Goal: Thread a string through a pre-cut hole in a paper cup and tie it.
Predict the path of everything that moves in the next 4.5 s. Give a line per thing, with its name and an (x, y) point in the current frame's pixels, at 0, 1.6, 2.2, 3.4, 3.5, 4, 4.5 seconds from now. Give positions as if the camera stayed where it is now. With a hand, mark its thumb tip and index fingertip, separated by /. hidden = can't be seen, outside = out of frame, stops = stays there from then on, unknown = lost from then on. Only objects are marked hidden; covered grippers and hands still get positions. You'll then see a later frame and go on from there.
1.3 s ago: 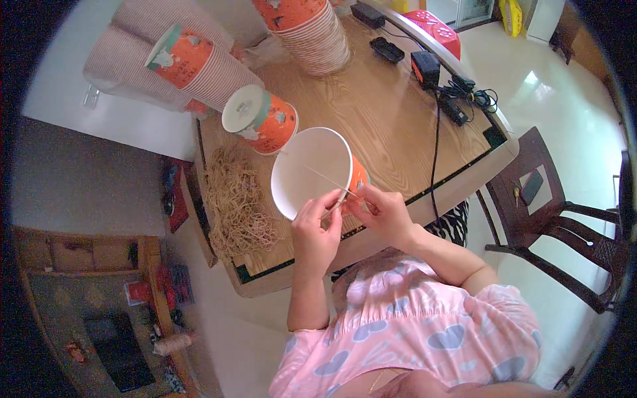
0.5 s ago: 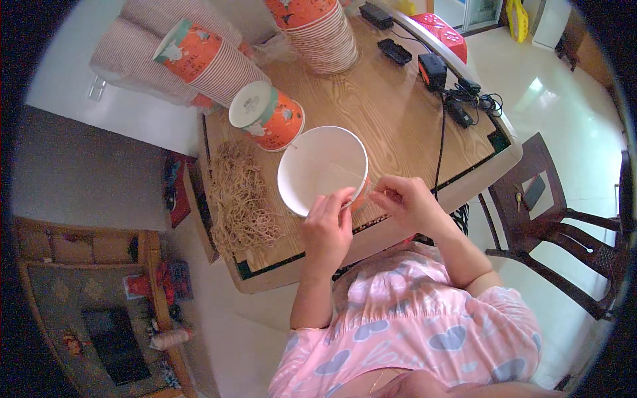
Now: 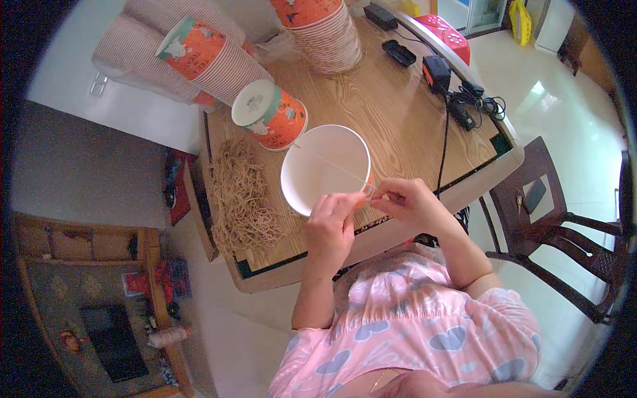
orange Halloween paper cup: (326, 169) (327, 169) (328, 170) (327, 173) (327, 172) (320, 157) (372, 178)
tan twine string: (346, 172) (358, 202) (358, 205) (347, 214) (343, 217) (316, 208) hidden
left hand: (351, 209)/(359, 195) (356, 212)/(353, 210) (356, 221)/(357, 214) (346, 220)/(342, 220) (346, 221)/(342, 221) (321, 196)/(284, 183) (330, 189)/(320, 179)
right hand: (376, 204)/(383, 202) (365, 204)/(366, 204) (364, 204)/(364, 205) (364, 211)/(355, 200) (355, 217)/(348, 209) (324, 205)/(323, 197) (333, 112)/(334, 108)

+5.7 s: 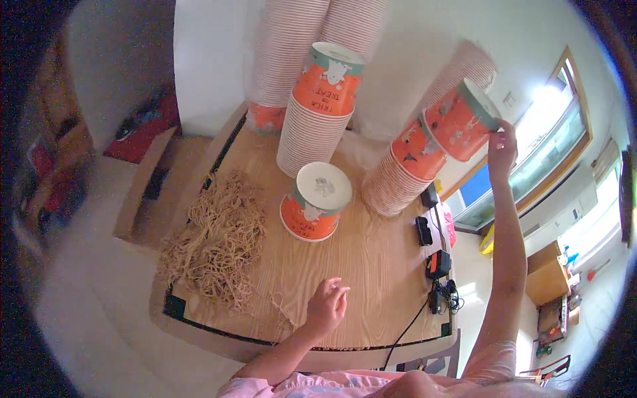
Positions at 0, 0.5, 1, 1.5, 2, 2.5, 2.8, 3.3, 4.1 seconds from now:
orange Halloween paper cup: (461, 120) (432, 131) (422, 139) (423, 139) (420, 144) stops
orange Halloween paper cup: (317, 201) (317, 201) (317, 201) (317, 201) (317, 201) (313, 200) (323, 202) (328, 209) (341, 248)
left hand: (344, 296)/(347, 288) (346, 299)/(349, 293) (347, 301)/(348, 294) (349, 303)/(351, 296) (338, 296)/(340, 288) (278, 199)/(277, 198) (281, 201)/(280, 201) (293, 195)/(295, 203) (328, 218)/(323, 221)
right hand: (494, 133)/(497, 120) (466, 143)/(467, 131) (456, 149)/(456, 135) (444, 161)/(454, 136) (444, 167)/(455, 143) (344, 207)/(341, 208) (345, 212)/(342, 214) (353, 209)/(348, 209) (371, 209)/(364, 207)

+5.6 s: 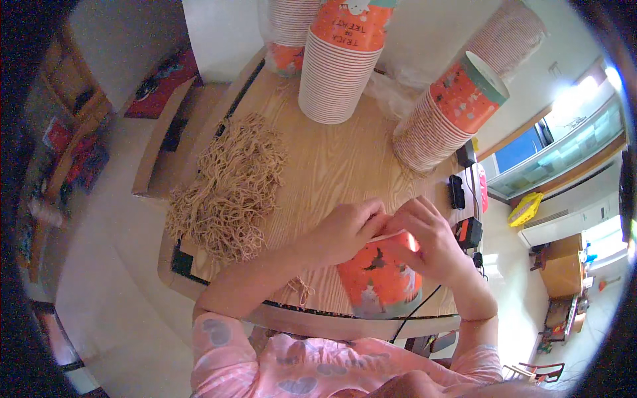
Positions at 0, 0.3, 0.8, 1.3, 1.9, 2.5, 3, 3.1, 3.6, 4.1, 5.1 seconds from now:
orange Halloween paper cup: (380, 276) (384, 269) (404, 212) (383, 245) (390, 239) (397, 252) stops
orange Halloween paper cup: (382, 228) (393, 211) (365, 165) (369, 160) (336, 151) (348, 156) stops
tan twine string: hidden hidden hidden hidden hidden hidden (292, 254) (288, 255) (323, 301) (362, 326) (368, 319)
left hand: (385, 217)/(377, 222) (383, 201)/(376, 206) (398, 215)/(388, 208) (322, 125)/(323, 130) (289, 148)/(292, 144) (302, 208)/(300, 197) (286, 249)/(276, 249) (284, 245)/(274, 246) (316, 299)/(315, 298) (359, 329)/(359, 320) (358, 323)/(363, 317)
right hand: (392, 250)/(393, 227) (388, 259)/(381, 239) (393, 255)/(379, 237) (398, 249)/(396, 216) (402, 270)/(397, 257) (390, 301)/(388, 292) (357, 334)/(362, 329) (353, 334)/(357, 329) (354, 337)/(356, 332) (361, 332)/(368, 328) (373, 325)/(377, 323)

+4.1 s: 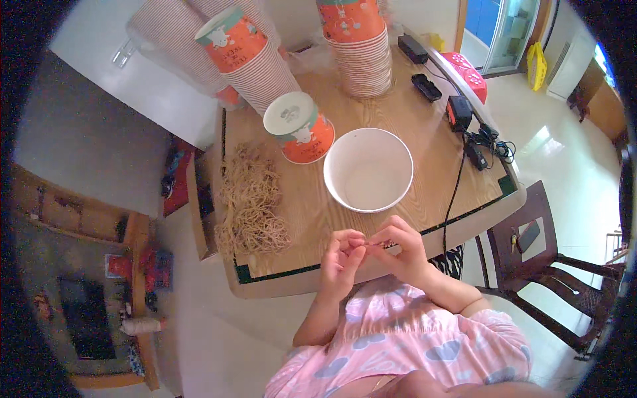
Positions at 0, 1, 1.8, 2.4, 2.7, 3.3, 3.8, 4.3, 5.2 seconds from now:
tan twine string: (366, 244) (375, 237) (365, 194) (368, 194) (371, 200) (372, 209) (372, 210) (372, 221) (379, 214)
left hand: (364, 247)/(360, 240) (370, 245)/(369, 236) (371, 194)/(368, 195) (368, 195)/(365, 195) (373, 202)/(369, 199) (373, 204)/(368, 202) (370, 203)/(368, 197) (364, 218)/(365, 216) (378, 214)/(378, 215)
right hand: (371, 251)/(373, 244) (382, 240)/(385, 237) (389, 217)/(388, 210) (385, 217)/(383, 211) (381, 214)/(384, 207) (376, 212)/(369, 215) (374, 212)/(366, 214) (376, 228)/(377, 226) (380, 225)/(381, 221)

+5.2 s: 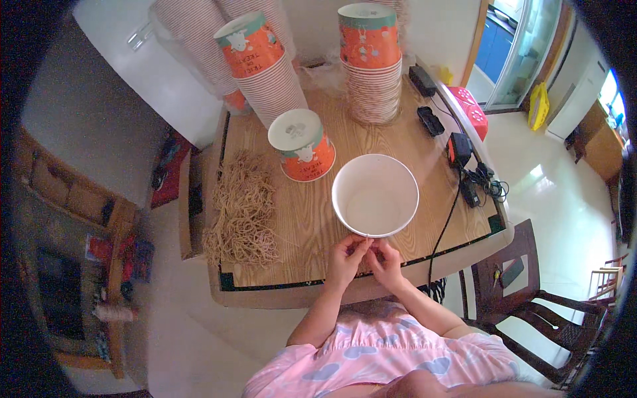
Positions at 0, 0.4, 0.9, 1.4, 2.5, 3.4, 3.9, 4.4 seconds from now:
left hand: (368, 240)/(368, 241) (370, 243)/(370, 243) (369, 246)/(372, 243) (369, 244)/(372, 240) (372, 244)/(372, 242) (369, 250)/(365, 249) (366, 258)/(367, 248) (366, 260)/(367, 251)
right hand: (369, 251)/(370, 247) (369, 251)/(370, 249) (384, 242)/(375, 244) (373, 250)/(369, 249) (377, 248)/(375, 249) (379, 246)/(380, 245) (377, 251)/(378, 249) (376, 252)/(379, 248)

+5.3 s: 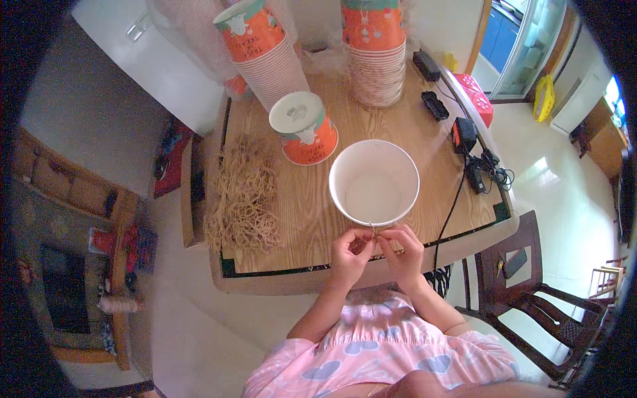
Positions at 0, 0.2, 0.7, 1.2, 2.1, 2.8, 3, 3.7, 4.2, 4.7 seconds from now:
orange Halloween paper cup: (374, 183) (374, 182) (374, 182) (374, 182) (371, 182) (358, 182) (358, 184) (363, 181) (370, 183) (366, 181)

